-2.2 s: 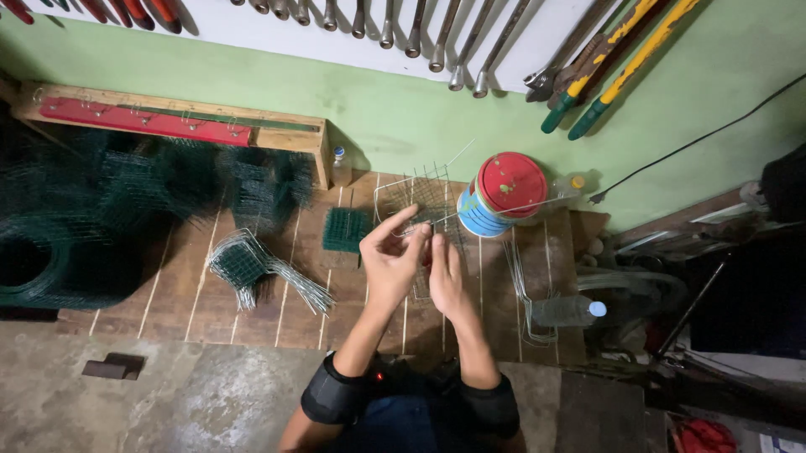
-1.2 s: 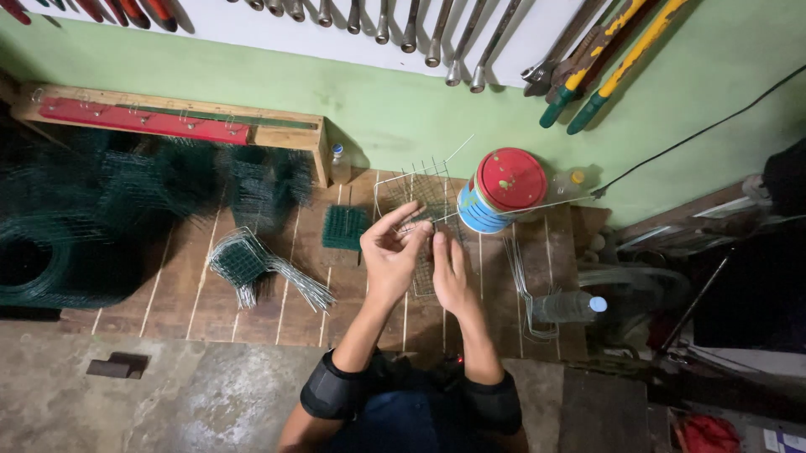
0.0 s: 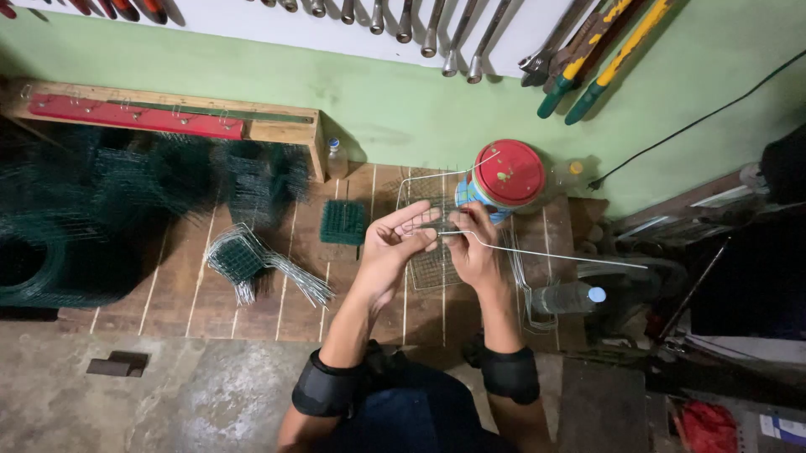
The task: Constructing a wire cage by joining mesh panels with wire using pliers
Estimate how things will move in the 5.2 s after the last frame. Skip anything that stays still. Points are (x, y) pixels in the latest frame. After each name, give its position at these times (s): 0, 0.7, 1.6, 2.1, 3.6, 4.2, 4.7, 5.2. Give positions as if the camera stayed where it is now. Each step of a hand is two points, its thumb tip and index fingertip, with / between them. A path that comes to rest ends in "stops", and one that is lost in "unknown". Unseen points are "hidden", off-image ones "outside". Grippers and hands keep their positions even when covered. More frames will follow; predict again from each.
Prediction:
green wire mesh panel: (436, 206) (435, 206) (433, 205) (427, 203) (385, 217) (385, 218) (379, 200) (372, 175)
bent silver wire frame: (453, 233) (455, 235) (452, 230) (444, 228) (394, 244) (394, 243) (389, 235) (390, 204)
left hand: (429, 234)/(428, 203) (432, 235)/(431, 205) (433, 238)/(427, 212) (418, 232)/(416, 199) (365, 239)/(373, 210) (366, 238)/(377, 212) (366, 234)/(369, 200) (359, 214)/(342, 174)
right hand: (443, 233)/(450, 215) (444, 235)/(453, 221) (445, 235)/(442, 229) (436, 239)/(438, 222) (379, 243)/(390, 221) (375, 246)/(396, 223) (373, 235)/(394, 224) (385, 224)/(394, 223)

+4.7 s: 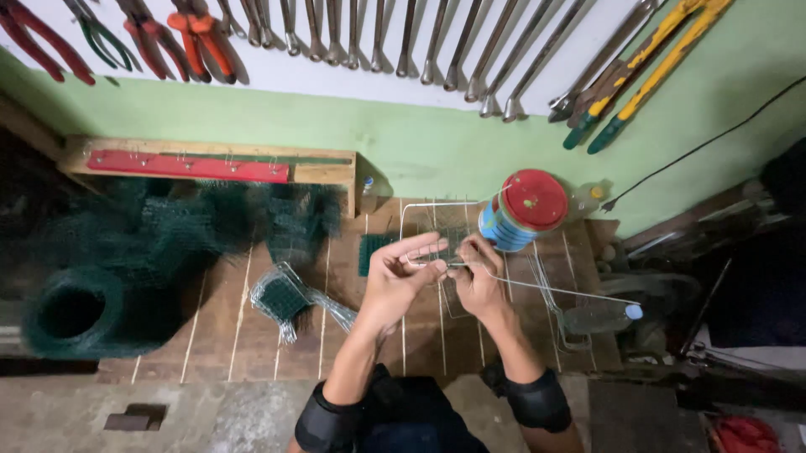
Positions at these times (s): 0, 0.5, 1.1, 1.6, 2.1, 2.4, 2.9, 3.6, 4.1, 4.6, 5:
green wire mesh panel: (447, 234) (432, 211) (433, 224) (460, 207) (477, 209) (483, 212) (488, 215) (491, 226) (482, 216) (473, 215) (471, 210)
bent silver wire frame: (458, 266) (450, 237) (447, 244) (472, 240) (484, 233) (488, 237) (488, 248) (496, 254) (493, 244) (489, 238) (487, 234)
red-handled pliers: (463, 256) (455, 262) (470, 216) (500, 222) (513, 242) (515, 249) (511, 262) (527, 267) (505, 263) (480, 269) hidden
left hand: (438, 266)/(437, 235) (431, 248)/(412, 212) (407, 229)/(399, 204) (436, 219)/(436, 212) (465, 236)/(453, 231) (476, 249)/(459, 222) (474, 258)/(443, 221) (481, 262)/(462, 234) (482, 250)/(481, 229) (480, 247)/(478, 225) (476, 246)/(474, 225)
right hand: (446, 267)/(458, 255) (441, 256)/(447, 254) (451, 211)/(457, 216) (483, 224)/(494, 197) (498, 244)/(499, 238) (500, 236)/(498, 238) (504, 245)/(499, 246) (518, 249)/(513, 250) (522, 247)/(501, 246) (487, 257)/(473, 252) (486, 255)/(471, 261)

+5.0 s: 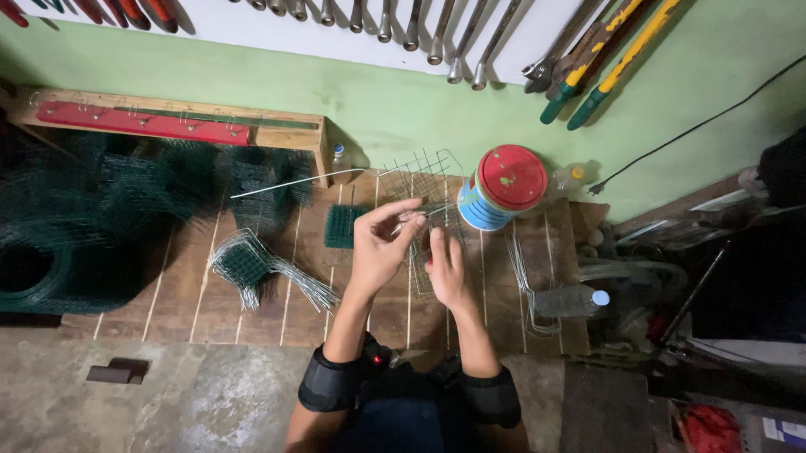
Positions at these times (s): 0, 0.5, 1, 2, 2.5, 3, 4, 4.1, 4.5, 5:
green wire mesh panel: (422, 185) (421, 187) (415, 183) (385, 187) (379, 189) (388, 188) (380, 204) (382, 206) (381, 207) (373, 197)
bent silver wire frame: (437, 211) (436, 211) (429, 207) (397, 212) (394, 219) (395, 209) (387, 229) (389, 233) (388, 235) (383, 229)
left hand: (419, 223)/(419, 201) (418, 222)/(417, 202) (410, 218)/(409, 196) (368, 220)/(370, 193) (366, 221)/(376, 196) (365, 219)/(365, 201) (358, 229)/(372, 206) (359, 232)/(372, 210) (361, 235)/(371, 211) (363, 234)/(362, 208)
right hand: (438, 233)/(426, 239) (433, 233)/(424, 237) (425, 226)/(418, 243) (384, 219)/(394, 208) (381, 217)/(401, 207) (388, 221)/(387, 219) (371, 238)/(388, 212) (375, 241)/(391, 217) (373, 243)/(396, 221) (364, 232)/(385, 219)

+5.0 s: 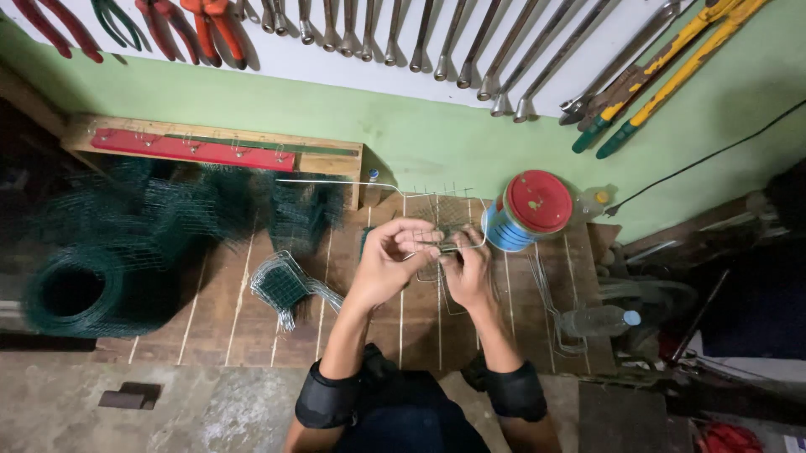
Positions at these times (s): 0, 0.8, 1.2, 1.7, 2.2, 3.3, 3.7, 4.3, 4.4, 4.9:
green wire mesh panel: (441, 219) (454, 228) (466, 227) (497, 223) (496, 228) (488, 233) (487, 233) (493, 233) (493, 233) (485, 233)
bent silver wire frame: (451, 249) (452, 253) (463, 256) (491, 246) (495, 252) (489, 258) (488, 258) (498, 256) (498, 257) (488, 259)
red-handled pliers: hidden (482, 255) (491, 260) (523, 257) (531, 264) (519, 268) (519, 269) (523, 271) (524, 271) (515, 270)
left hand: (431, 254)/(431, 229) (440, 257)/(438, 230) (451, 261)/(452, 231) (475, 255)/(476, 234) (474, 251)/(469, 248) (473, 256)/(462, 240) (464, 254)/(463, 244) (495, 268)/(471, 237) (497, 268)/(470, 233) (487, 266)/(471, 236)
right hand: (434, 251)/(449, 239) (465, 246)/(466, 256) (475, 248)/(472, 258) (514, 241)/(506, 249) (517, 249)/(513, 259) (507, 255)/(498, 266) (508, 255)/(504, 267) (518, 254)/(512, 266) (521, 252)/(515, 265) (503, 258)/(501, 273)

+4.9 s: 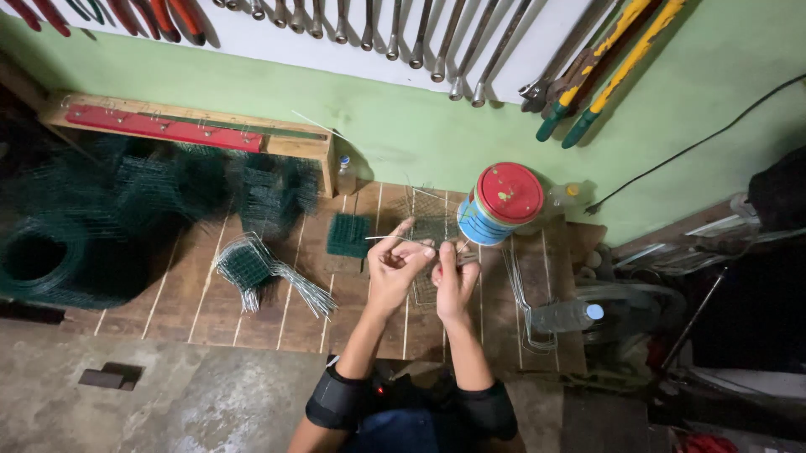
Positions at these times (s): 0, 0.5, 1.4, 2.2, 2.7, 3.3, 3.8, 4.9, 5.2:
bent silver wire frame: (432, 247) (430, 248) (438, 246) (426, 210) (436, 231) (425, 239) stops
red-handled pliers: (458, 259) (455, 257) (462, 260) (481, 244) (468, 253) (451, 262) stops
left hand: (429, 254)/(417, 223) (420, 248)/(411, 223) (434, 243)/(426, 222) (403, 232)/(408, 219) (416, 242)/(386, 197) (416, 240)/(412, 225) (409, 244)/(411, 225) (420, 244)/(414, 226) (417, 240)/(411, 225)
right hand: (446, 246)/(445, 261) (443, 244)/(439, 253) (447, 245)/(443, 245) (464, 233)/(457, 226) (469, 228)/(462, 238) (447, 242)/(435, 248) (446, 240)/(435, 247) (444, 244)/(440, 258) (440, 245)/(436, 253)

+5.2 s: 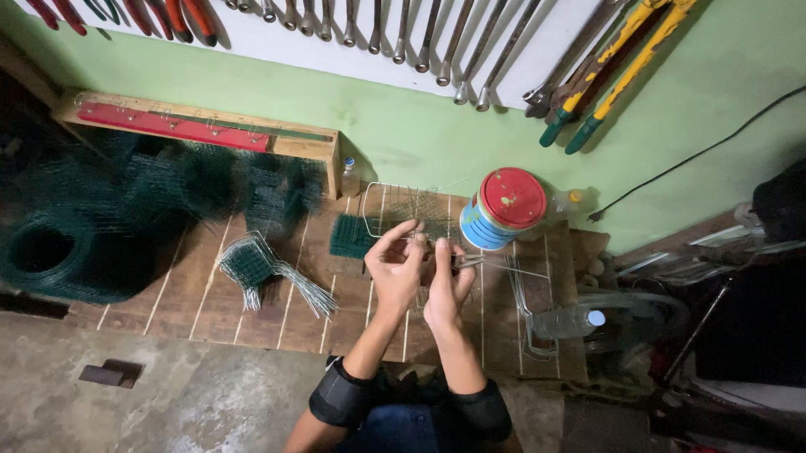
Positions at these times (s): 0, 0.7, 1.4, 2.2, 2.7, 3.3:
green wire mesh panel: (423, 221) (432, 222) (438, 215) (437, 217) (443, 216) (438, 222)
red-handled pliers: (455, 263) (463, 262) (474, 262) (473, 263) (480, 264) (472, 269)
right hand: (444, 243)/(439, 250) (455, 242)/(448, 245) (472, 240)/(465, 245) (468, 242)/(460, 246) (477, 242)/(469, 247) (465, 249)/(456, 254)

